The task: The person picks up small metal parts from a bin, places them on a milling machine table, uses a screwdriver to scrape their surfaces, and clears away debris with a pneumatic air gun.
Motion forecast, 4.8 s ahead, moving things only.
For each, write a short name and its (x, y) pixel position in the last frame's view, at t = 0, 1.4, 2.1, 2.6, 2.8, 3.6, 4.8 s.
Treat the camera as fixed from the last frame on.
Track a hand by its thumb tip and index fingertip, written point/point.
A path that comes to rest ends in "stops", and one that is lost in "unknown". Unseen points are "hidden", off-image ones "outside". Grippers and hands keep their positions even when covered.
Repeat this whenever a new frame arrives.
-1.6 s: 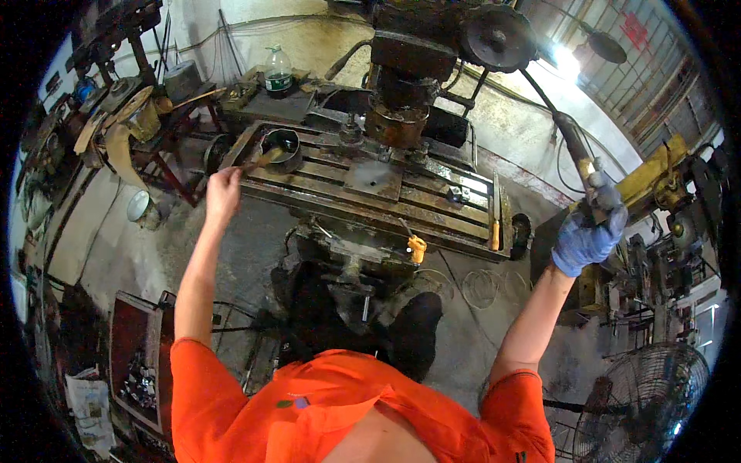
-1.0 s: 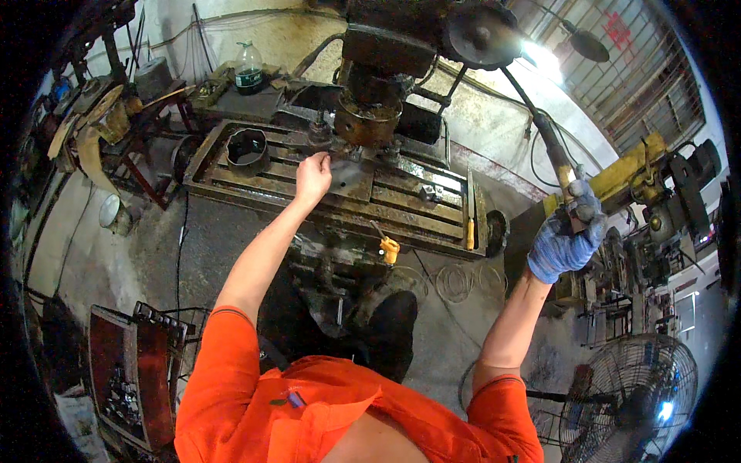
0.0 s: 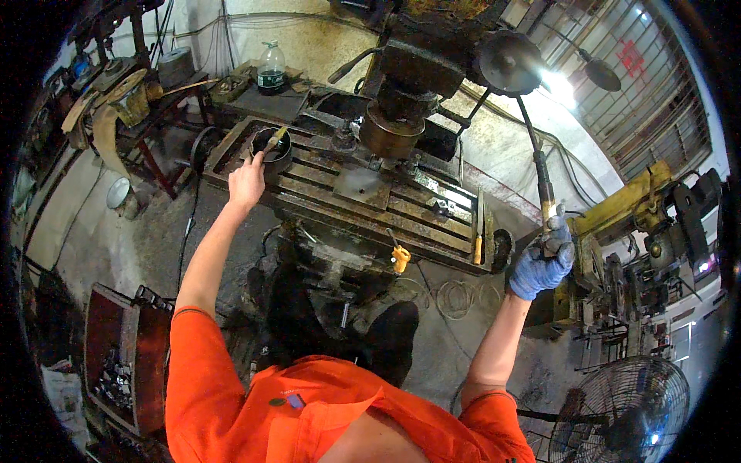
milling machine feed lever: (542, 174) (576, 160) (616, 135) stops
yellow pneumatic air gun: (399, 256) (399, 256) (399, 256) (400, 252) (442, 243) (378, 228) (445, 235)
small metal part: hidden hidden hidden (94, 319) (83, 295) (228, 220) (357, 174)
left hand: (261, 166)/(259, 152) (142, 340)/(139, 339) (135, 345)/(133, 343) (90, 315)/(94, 311) (73, 294)/(79, 290) (221, 209)/(227, 210) (355, 169)/(353, 168)
right hand: (565, 246)/(549, 240) (611, 205)/(614, 190) (482, 264)/(482, 259) (389, 260)/(394, 259) (419, 249)/(430, 242) (382, 246)/(397, 246) (427, 248)/(428, 232)

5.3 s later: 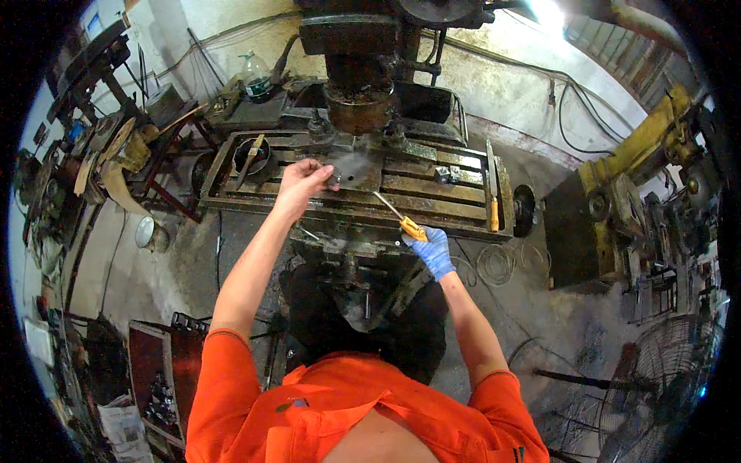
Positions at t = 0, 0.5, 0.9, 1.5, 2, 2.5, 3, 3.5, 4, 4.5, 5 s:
milling machine feed lever: (619, 14) (619, 14) (619, 14) (611, 15) (566, 104) (557, 104) (544, 112) (534, 119) (570, 133) (581, 114) (576, 67)
small metal part: (330, 177) (345, 164) (360, 146) (351, 143) (357, 143) (356, 144) (210, 221) (150, 283) (133, 341) (158, 384) hidden
left hand: (331, 170)/(329, 172) (347, 170)/(341, 159) (359, 156)/(358, 148) (356, 149)/(351, 138) (359, 149)/(346, 144) (352, 152)/(349, 139) (211, 226)/(212, 209) (154, 277)/(151, 271) (138, 339)/(136, 334) (159, 384)/(154, 383) (166, 376)/(165, 374)
right hand: (401, 239)/(406, 230) (427, 258)/(433, 252) (452, 273)/(456, 268) unknown

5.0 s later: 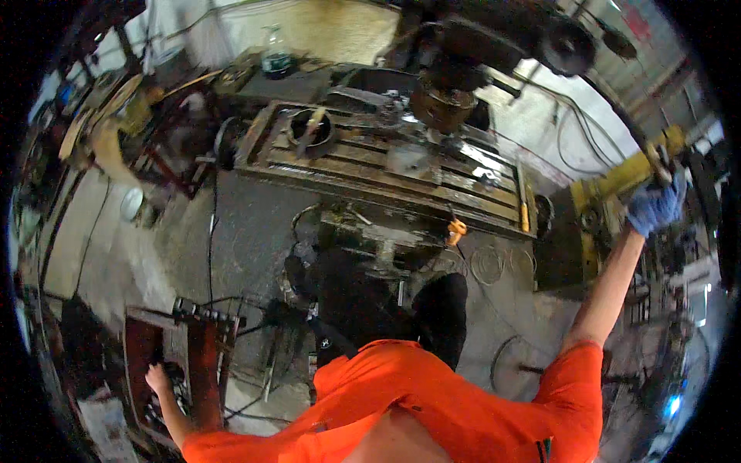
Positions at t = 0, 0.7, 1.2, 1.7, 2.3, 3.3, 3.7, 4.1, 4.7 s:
milling machine feed lever: (638, 139) (674, 117) (674, 117) (674, 117) (674, 117) (674, 117) (674, 117) (674, 117) (638, 145)
yellow pneumatic air gun: (456, 231) (456, 231) (446, 228) (446, 204) (438, 220) (455, 231) stops
small metal part: hidden (113, 344) (170, 219) (209, 228) (285, 225) (400, 150) (413, 136) (403, 135) (409, 136)
left hand: (159, 369)/(158, 367) (108, 347)/(109, 339) (153, 225)/(159, 220) (196, 223)/(201, 223) (279, 207)/(282, 215) (399, 155)/(400, 147) (411, 143)/(404, 132) (409, 143)/(403, 128) (411, 144)/(397, 138)
right hand: (666, 171)/(668, 156) (669, 156)/(673, 144) (427, 238)/(430, 236) (447, 221)/(456, 217) (441, 239)/(450, 239) (451, 247)/(458, 246) (506, 260)/(510, 253) (695, 141)/(690, 115) (648, 183)/(647, 177)

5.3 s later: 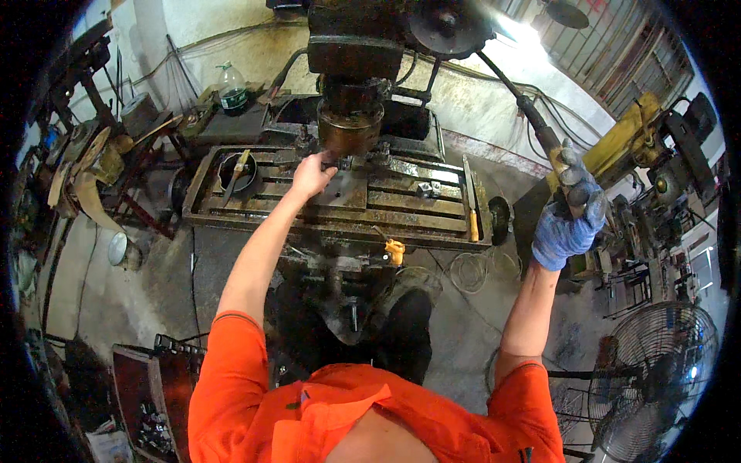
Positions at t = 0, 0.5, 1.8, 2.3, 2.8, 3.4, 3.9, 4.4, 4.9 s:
milling machine feed lever: (544, 134) (535, 144) (552, 137) (591, 136) (585, 88) (598, 44) stops
yellow pneumatic air gun: (395, 250) (395, 250) (395, 250) (395, 250) (395, 250) (395, 250) (401, 245) (366, 189) (374, 243)
small metal part: (332, 162) hidden (120, 397) hidden hidden hidden hidden hidden hidden
small metal part: hidden hidden hidden hidden (127, 400) (111, 255) (150, 269) (190, 251) (279, 229)
left hand: (335, 171)/(332, 160) (267, 202)/(265, 187) (127, 395)/(117, 385) (145, 397)/(142, 404) (125, 395)/(129, 393) (110, 264)/(109, 254) (143, 261)/(145, 259) (179, 244)/(180, 253) (281, 221)/(277, 224)
right hand: (597, 197)/(569, 174) (577, 203)/(556, 181) (574, 173)/(577, 166) (613, 163)/(618, 152) (639, 114)/(643, 97) (459, 245)/(456, 246) (390, 257)/(400, 248) (374, 205)/(384, 204) (380, 261)/(402, 259)

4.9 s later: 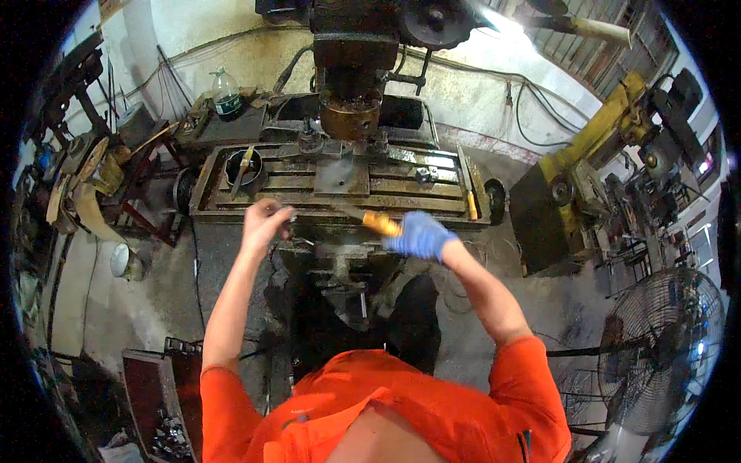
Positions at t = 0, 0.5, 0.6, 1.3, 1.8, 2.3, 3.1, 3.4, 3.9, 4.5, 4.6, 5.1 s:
wooden-handled brush: (242, 169) (242, 169) (242, 169) (242, 169) (242, 169) (242, 169) (242, 169) (242, 169) (245, 163) (311, 158) (318, 148) (330, 156)
milling machine feed lever: (570, 24) (570, 24) (570, 24) (570, 24) (554, 65) (536, 88) (524, 104) (529, 101) (524, 101) (524, 101) (520, 99) (516, 108)
yellow pneumatic air gun: (380, 223) (424, 207) (403, 216) (398, 233) stops
small metal part: (287, 218) (332, 167) (330, 169) (345, 152) (342, 153) (342, 153) (341, 154) (344, 152) hidden hidden hidden hidden
left hand: (289, 209)/(285, 213) (338, 174)/(329, 165) (337, 175)/(330, 166) (344, 159)/(335, 151) (343, 158)/(334, 153) (343, 158)/(330, 156) (343, 158)/(332, 155) (343, 158)/(330, 155) (256, 172)/(244, 155) (302, 163)/(301, 160) (312, 156)/(310, 153) (321, 162)/(320, 158)
right hand: (386, 240)/(406, 238) (415, 221)/(417, 214) (399, 228)/(402, 222) (471, 219)/(474, 212) (635, 108)/(618, 89) (606, 135)/(582, 127) (578, 155)/(561, 148) (583, 149)/(564, 132) (583, 154)/(560, 142) (582, 156)/(558, 146) (582, 154)/(557, 144) (570, 164)/(548, 152)

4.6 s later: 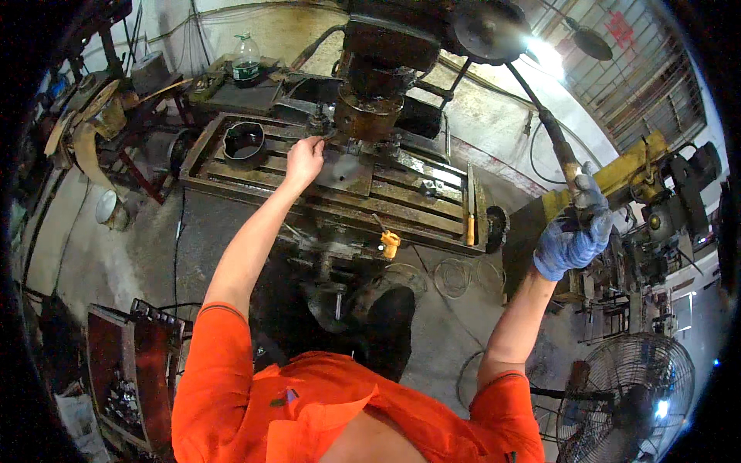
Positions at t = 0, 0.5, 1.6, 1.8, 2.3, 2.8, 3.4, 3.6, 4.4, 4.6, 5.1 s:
wooden-handled brush: (330, 137) (340, 148) (249, 139) stops
milling machine feed lever: (558, 141) (550, 149) (539, 148) (557, 164) (575, 149) (606, 132) (619, 86) (619, 86) (619, 86) hidden hidden
yellow pneumatic air gun: (390, 242) (390, 242) (390, 242) (390, 242) (390, 242) (390, 242) (390, 242) (390, 242) (385, 222) (380, 216) (369, 177)
small metal part: hidden hidden hidden (122, 228) (112, 370) hidden hidden hidden hidden hidden hidden
small metal part: hidden hidden hidden hidden hidden hidden (77, 320) (85, 263) (157, 236) (178, 229) (195, 226)
left hand: (322, 143)/(321, 140) (329, 152)/(329, 147) (206, 172)/(199, 158) (124, 227)/(121, 229) (114, 375)/(109, 369) (120, 368)/(119, 366) (74, 325)/(77, 323) (80, 273)/(84, 262) (169, 203)/(178, 191) (166, 221)/(177, 215) (184, 219)/(190, 217)
right hand: (605, 215)/(583, 197) (591, 221)/(570, 203) (566, 216)/(558, 197) (574, 221)/(574, 205) (587, 182)/(601, 184) (642, 162)/(645, 147) (656, 158)/(663, 139) (442, 261)/(441, 265) (384, 251)/(394, 254) (388, 243)/(396, 246) (376, 195)/(383, 195)

